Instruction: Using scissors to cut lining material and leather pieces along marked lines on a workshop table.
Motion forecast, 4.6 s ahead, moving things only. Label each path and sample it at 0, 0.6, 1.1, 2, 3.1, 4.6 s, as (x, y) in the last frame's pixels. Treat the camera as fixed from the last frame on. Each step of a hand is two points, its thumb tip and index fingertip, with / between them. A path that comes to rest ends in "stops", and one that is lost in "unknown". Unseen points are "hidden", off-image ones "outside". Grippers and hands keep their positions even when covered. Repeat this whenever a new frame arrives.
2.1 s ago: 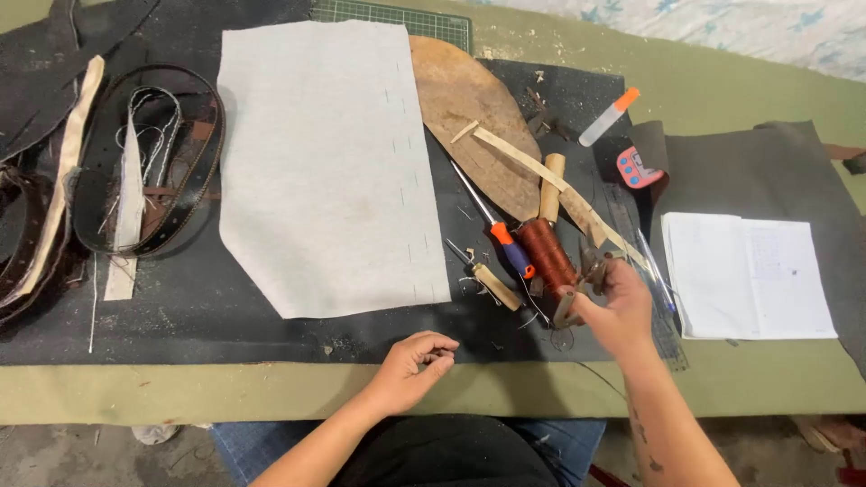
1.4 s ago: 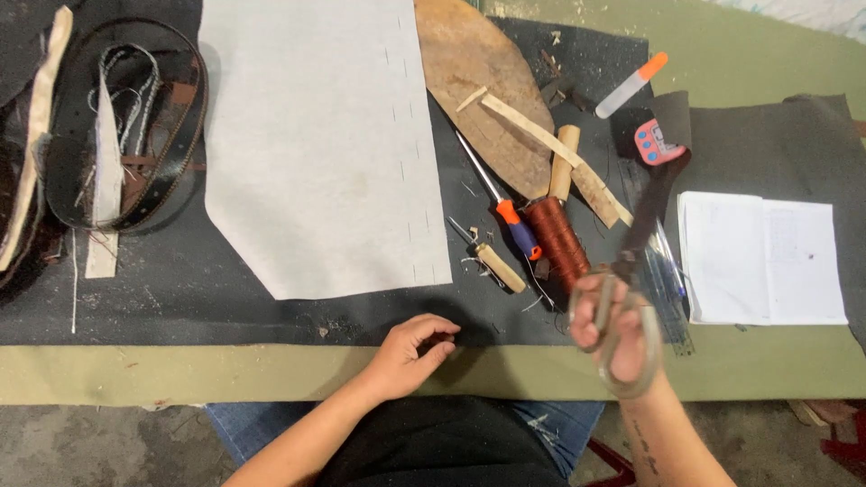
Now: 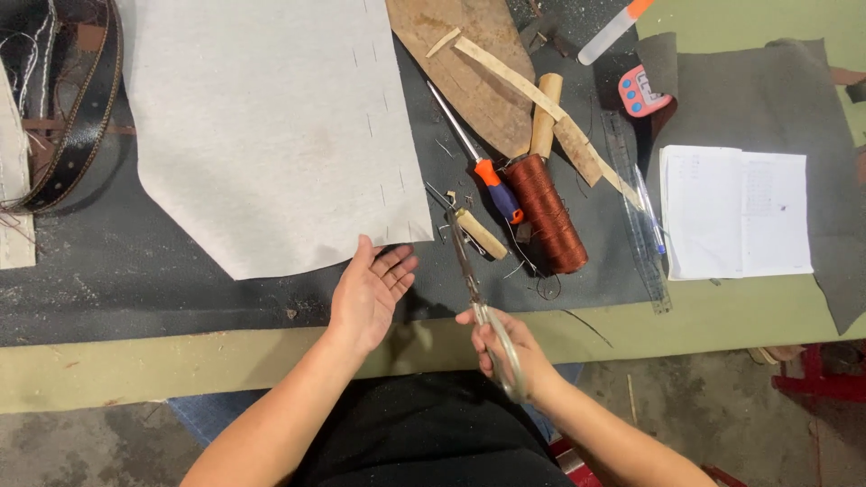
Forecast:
large metal scissors: (479, 306) (480, 312) (484, 323) (466, 294) stops
white lining sheet with marked lines: (271, 101) (284, 107) (292, 121) stops
left hand: (360, 239)/(387, 249) (399, 223)/(414, 229) (434, 229)/(438, 236) (437, 230)/(443, 256) stops
right hand: (480, 323)/(460, 320) (478, 357)/(461, 323) (499, 363)/(467, 342) (471, 324)/(450, 317) (469, 319)/(449, 316) (466, 304)/(457, 335)

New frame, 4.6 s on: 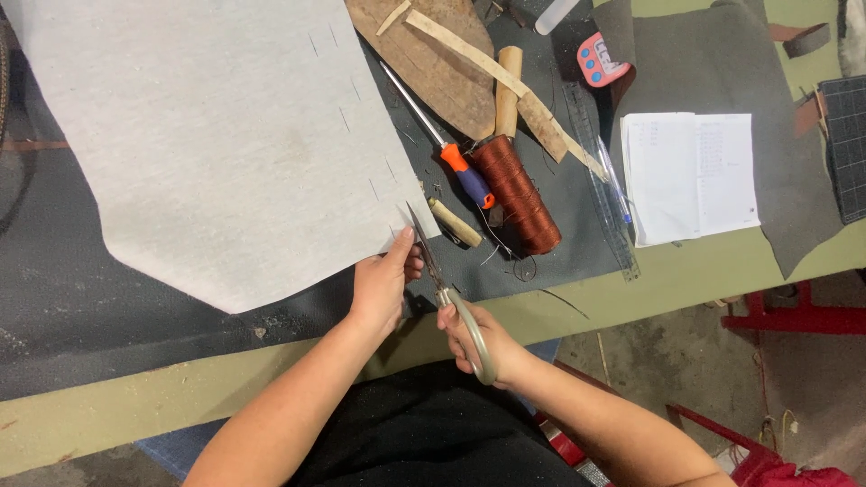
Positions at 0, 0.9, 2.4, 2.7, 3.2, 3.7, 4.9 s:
large metal scissors: (442, 288) (443, 285) (441, 267) (440, 265) (435, 252) stops
right hand: (446, 299)/(440, 330) (444, 313)/(434, 315) (446, 278)/(438, 308) (444, 278)/(433, 299) (446, 281)/(429, 279) (447, 269)/(432, 293) (441, 264)/(435, 296)

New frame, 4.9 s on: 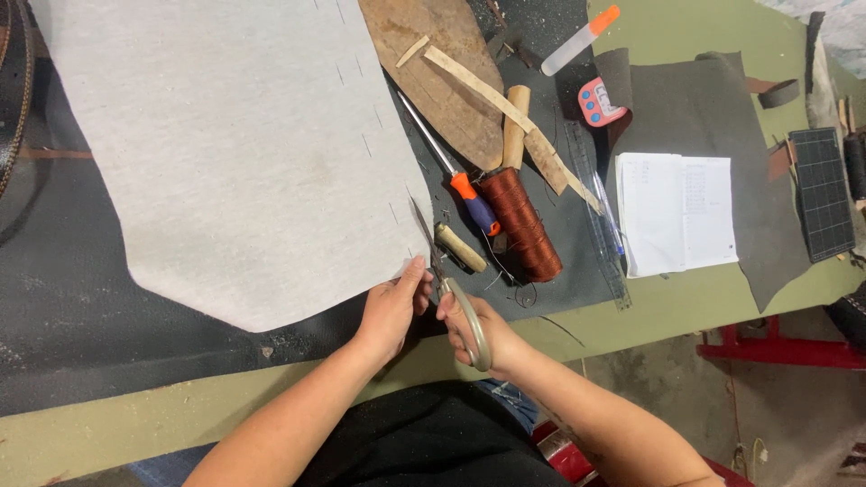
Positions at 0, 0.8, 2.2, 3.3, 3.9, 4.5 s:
large metal scissors: (442, 277) (439, 260) (435, 257) (439, 247) (434, 234) (435, 237)
right hand: (448, 288)/(439, 319) (449, 287)/(431, 294) (439, 262)/(430, 294) (440, 264)/(429, 281) (433, 245)/(421, 273) (433, 242)/(425, 278)

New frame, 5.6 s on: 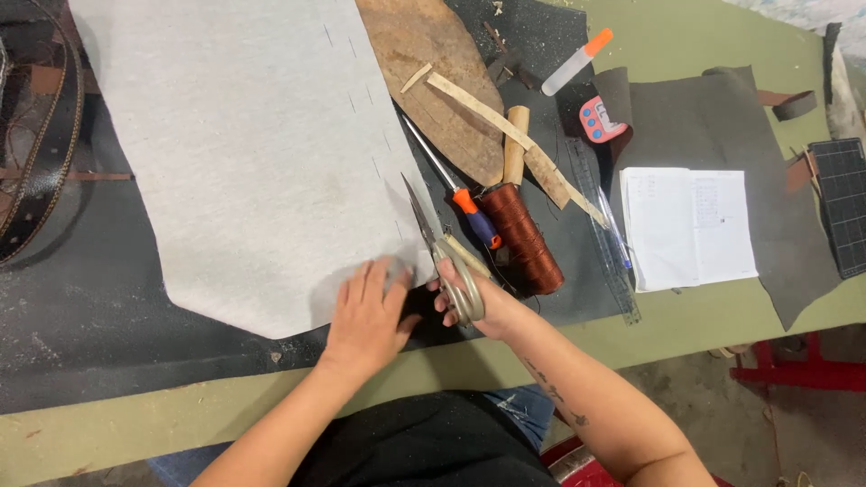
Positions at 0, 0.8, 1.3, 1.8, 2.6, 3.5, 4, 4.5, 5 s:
large metal scissors: (437, 246) (448, 267) (457, 281) (458, 281) (454, 279) (455, 273) (455, 274) (456, 270) (448, 259)
white lining sheet with marked lines: (261, 154) (275, 173) (284, 184) stops
left hand: (415, 319)/(407, 272) (405, 323)/(410, 300) (411, 331)/(421, 312) stops
right hand: (439, 258)/(430, 280) (448, 286)/(440, 302) (460, 300)/(446, 307) (456, 294)/(453, 306) (456, 298)/(444, 301) (455, 282)/(450, 306) (450, 282)/(447, 306) (457, 292)/(450, 309) (452, 287)/(440, 299)

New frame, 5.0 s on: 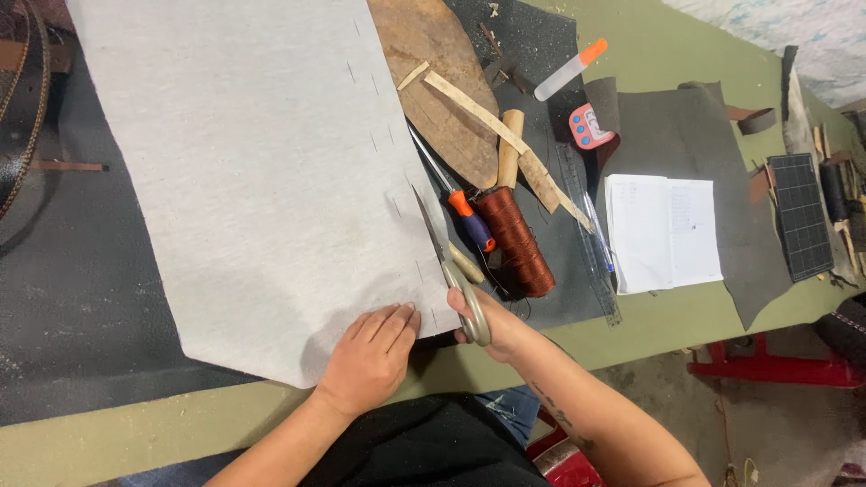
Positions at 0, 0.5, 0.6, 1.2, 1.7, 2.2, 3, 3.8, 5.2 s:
large metal scissors: (445, 262) (446, 263) (446, 263) (446, 265) (446, 258) (442, 246) (443, 248) (438, 237) (440, 238)
right hand: (451, 292)/(435, 302) (451, 278)/(435, 298) (448, 274)/(439, 298) (444, 278)/(441, 300) (447, 273)/(432, 287) (447, 259)/(420, 275) (439, 256)/(423, 265) (439, 240)/(404, 256) (435, 243)/(414, 260)

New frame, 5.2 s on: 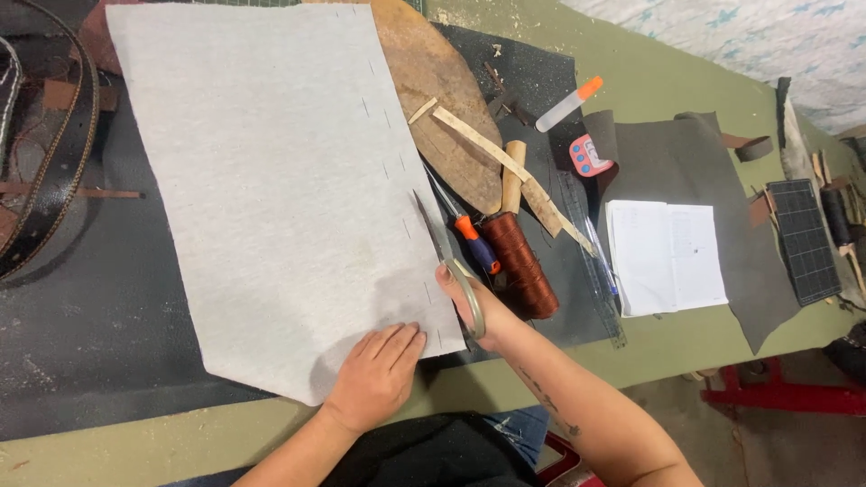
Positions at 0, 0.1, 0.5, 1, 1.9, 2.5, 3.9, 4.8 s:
large metal scissors: (447, 260) (446, 260) (440, 265) (434, 266) (468, 344) (467, 343) (461, 341) (455, 332)
white lining sheet with marked lines: (290, 196) (290, 196) (292, 195) (288, 209) (300, 288) (295, 276) (287, 273) (280, 260)
left hand: (411, 354)/(423, 336) (415, 353)/(418, 333) (325, 394)/(316, 327) (223, 405)/(256, 369) (323, 454)/(319, 393) (447, 431)/(461, 391) (437, 392)/(463, 330) (425, 349)/(419, 344)
right hand: (441, 264)/(421, 281) (441, 265)/(439, 270) (441, 269)/(433, 275) (428, 285)/(432, 292) (479, 360)/(465, 374) (482, 368)/(464, 371) (483, 380)/(463, 372) (471, 363)/(443, 349)

